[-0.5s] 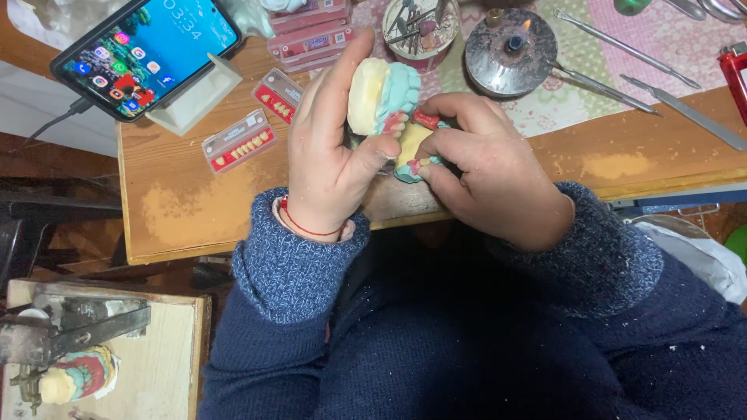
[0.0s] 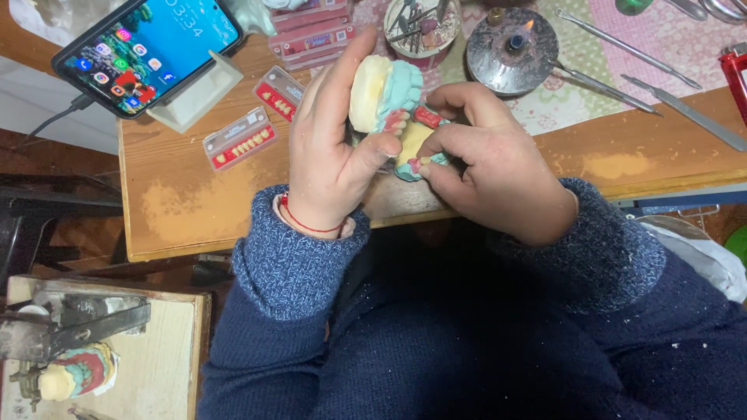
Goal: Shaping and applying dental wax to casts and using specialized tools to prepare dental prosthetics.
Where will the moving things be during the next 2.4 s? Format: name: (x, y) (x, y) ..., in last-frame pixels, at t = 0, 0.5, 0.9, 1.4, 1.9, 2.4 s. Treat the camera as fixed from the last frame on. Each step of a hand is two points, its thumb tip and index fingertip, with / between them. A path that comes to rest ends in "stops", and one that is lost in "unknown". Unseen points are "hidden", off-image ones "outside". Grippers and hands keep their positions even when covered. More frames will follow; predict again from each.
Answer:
articulator with teal and cream dental casts: (386, 98) (384, 96) (385, 96) (386, 96) (387, 96) (323, 74)
left hand: (401, 151)/(361, 32) (399, 148)/(358, 34) (402, 149)/(360, 31) (399, 150)/(361, 29) (367, 135)/(362, 37) (349, 91)/(310, 19)
right hand: (421, 170)/(425, 154) (422, 175)/(424, 150) (423, 174)/(425, 156) (424, 175)/(428, 157) (450, 173)/(448, 116) (667, 93)/(700, 100)

